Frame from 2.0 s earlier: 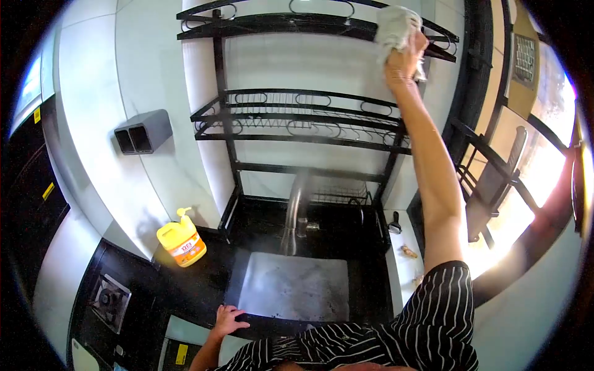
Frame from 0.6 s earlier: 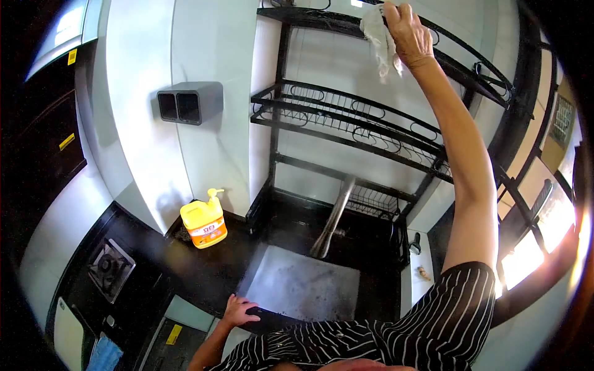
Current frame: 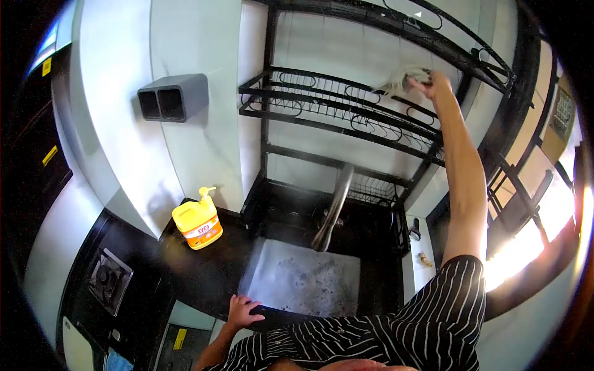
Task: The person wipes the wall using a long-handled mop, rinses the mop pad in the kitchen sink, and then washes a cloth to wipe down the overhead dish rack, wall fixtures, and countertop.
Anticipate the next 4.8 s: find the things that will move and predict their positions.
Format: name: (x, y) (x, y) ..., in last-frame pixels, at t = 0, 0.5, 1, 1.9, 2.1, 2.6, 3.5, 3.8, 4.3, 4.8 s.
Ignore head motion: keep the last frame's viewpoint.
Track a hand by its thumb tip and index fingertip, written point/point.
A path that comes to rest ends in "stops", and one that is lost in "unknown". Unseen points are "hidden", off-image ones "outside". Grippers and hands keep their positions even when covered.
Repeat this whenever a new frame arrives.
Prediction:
white cleaning cloth: (405, 81) (278, 39) (315, 45) (276, 56) (250, 77) (243, 43) (159, 82) (146, 85) (148, 80) (165, 78)
left hand: (263, 319)/(258, 304) (262, 318)/(259, 305) (262, 317)/(258, 305) (260, 317)/(258, 302) (261, 316)/(259, 302) (262, 316)/(259, 302) (261, 314)/(259, 301) (261, 315)/(259, 301) (253, 305)/(259, 299) (261, 316)/(259, 301)
right hand: (416, 67)/(416, 72) (290, 41)/(285, 30) (323, 47)/(325, 41) (285, 51)/(286, 46) (250, 80)/(251, 78) (239, 22)/(233, 27) (159, 83)/(155, 82) (153, 83)/(155, 84) (148, 76)/(143, 79) (169, 75)/(174, 69)

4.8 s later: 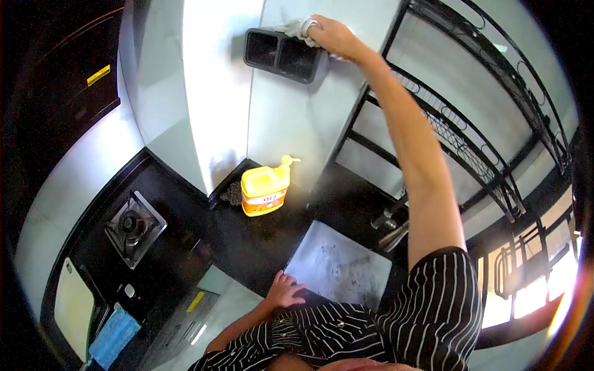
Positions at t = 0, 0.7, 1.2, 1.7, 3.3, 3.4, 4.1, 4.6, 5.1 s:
white cleaning cloth: (299, 31) (325, 113) (257, 68) (250, 46) (264, 106) (256, 111) (278, 140) (279, 168) (285, 190)
yellow dish soap pump bottle: (265, 189) (265, 189) (265, 189) (265, 189) (270, 190) (260, 197) (186, 211) (180, 203) (146, 224)
left hand: (303, 301)/(304, 285) (270, 259)/(268, 244) (249, 262)/(248, 246) (238, 257)/(237, 243) (258, 194)/(251, 182) (247, 200)/(239, 186) (173, 210)/(169, 205) (167, 197)/(163, 194) (125, 224)/(122, 223)
right hand: (309, 29)/(309, 26) (335, 111)/(338, 99) (243, 80)/(241, 61) (250, 27)/(254, 30) (282, 111)/(273, 99) (275, 114)/(267, 102) (276, 131)/(280, 130) (285, 177)/(280, 175) (287, 203)/(286, 202)

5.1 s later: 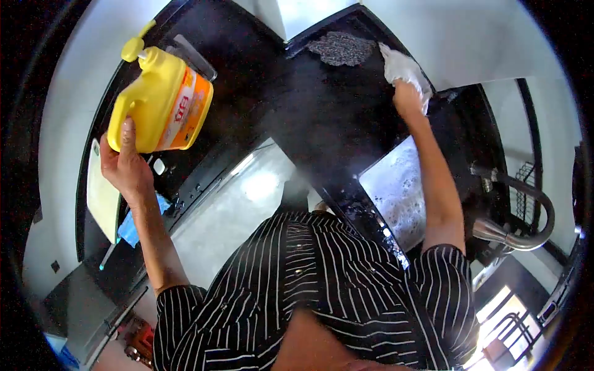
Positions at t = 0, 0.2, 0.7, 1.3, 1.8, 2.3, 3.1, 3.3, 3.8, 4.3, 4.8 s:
white cleaning cloth: (403, 71) (395, 85) (383, 114) (391, 87) (346, 58) (377, 46) (365, 52) (351, 52) (350, 49) (366, 42) (352, 45)
yellow dish soap pump bottle: (165, 104) (169, 125) (173, 104) stops
steel wool scrubber: (342, 49) (342, 49) (342, 49) (357, 47) (256, 115) (244, 136) (246, 148) (252, 145) (257, 139) (251, 146) (251, 144)
left hand: (126, 121)/(125, 116) (136, 136)/(136, 133) (148, 131)/(117, 128) (342, 59)/(354, 42) (254, 127)/(238, 107) (243, 148)/(227, 131) (239, 158)/(230, 140) (243, 154)/(232, 136) (248, 147)/(239, 129) (245, 153)/(238, 135) (242, 151)/(237, 135)
right hand: (399, 89)/(397, 85) (387, 100)/(388, 96) (377, 134)/(383, 134) (384, 104)/(388, 106) (318, 56)/(319, 57) (349, 37)/(351, 32) (323, 54)/(331, 46) (342, 38)/(353, 29) (344, 38)/(345, 26) (346, 15)/(345, 11) (340, 31)/(350, 26)

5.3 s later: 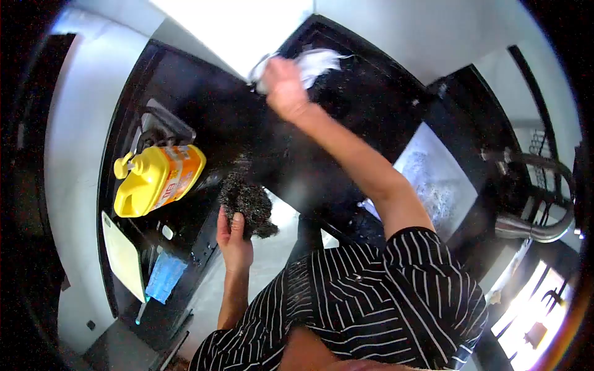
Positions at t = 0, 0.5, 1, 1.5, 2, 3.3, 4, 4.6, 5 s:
white cleaning cloth: (306, 67) (310, 56) (315, 56) (358, 74) (399, 103) (461, 106) (451, 103) (438, 94) (416, 133)
steel wool scrubber: (247, 201) (254, 195) (257, 186) (256, 182) (273, 167) (289, 165) (308, 174) (303, 168) (306, 165)
left hand: (238, 215)/(230, 198) (243, 210)/(237, 192) (245, 200)/(240, 182) (244, 196)/(239, 177) (260, 180)/(254, 159) (273, 174)/(275, 156) (295, 185)/(293, 163) (286, 180)/(283, 159) (292, 173)/(287, 152)
right hand: (269, 83)/(268, 76) (291, 62)/(308, 44) (307, 69)/(309, 53) (336, 84)/(340, 72) (391, 115)/(396, 100) (460, 116)/(471, 104) (455, 105)/(463, 94) (443, 107)/(446, 95) (417, 154)/(418, 145)

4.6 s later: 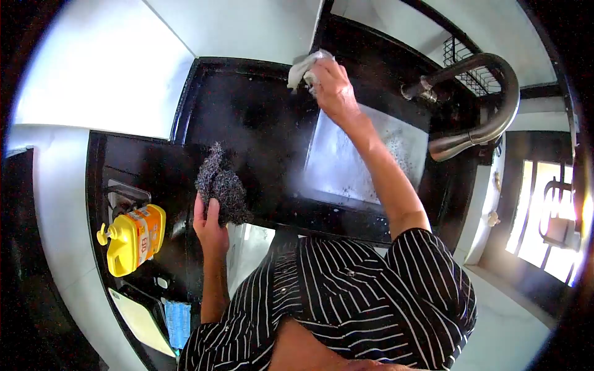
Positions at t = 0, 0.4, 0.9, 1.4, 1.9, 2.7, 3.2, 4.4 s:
white cleaning cloth: (305, 70) (308, 112) (369, 155) (358, 158) (355, 149) (368, 166) (380, 176) (378, 163)
steel wool scrubber: (222, 186) (224, 183) (221, 99) (214, 113) stops
left hand: (211, 201)/(207, 186) (214, 194)/(208, 180) (216, 120)/(213, 102) (279, 127)/(274, 104) (348, 137)/(358, 147) (362, 146)/(362, 155) (382, 168)/(390, 171) (381, 153)/(379, 152)
right hand: (317, 78)/(312, 67) (318, 130)/(314, 121) (343, 167)/(344, 159) (353, 162)/(354, 157) (356, 162)/(359, 155) (374, 170)/(374, 163) (389, 157)/(373, 159) (390, 146)/(381, 141)

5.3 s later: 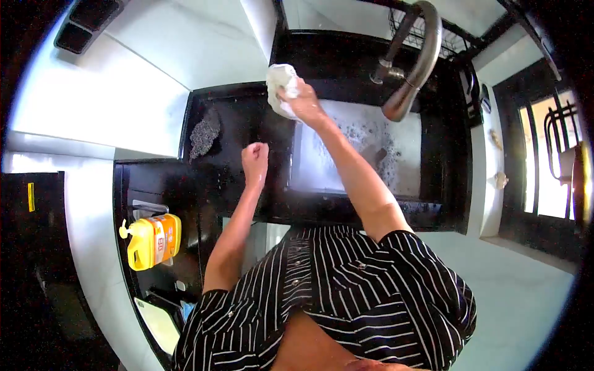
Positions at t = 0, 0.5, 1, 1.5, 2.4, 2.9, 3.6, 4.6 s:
white cleaning cloth: (281, 89) (282, 83) (294, 78) (282, 79) (273, 90) (305, 127) (288, 78) (306, 79)
left hand: (268, 145)/(265, 146) (262, 167)/(258, 164) (259, 178)/(255, 174) (263, 181)/(258, 176) (262, 190)/(258, 185) (263, 195)/(258, 191) (263, 184)/(258, 179) (258, 178)/(255, 175)
right hand: (279, 92)/(281, 79) (281, 86)/(284, 75) (289, 41)/(296, 35) (284, 81)/(289, 74) (278, 89)/(275, 85) (324, 106)/(308, 111) (282, 81)/(289, 78) (311, 75)/(312, 69)

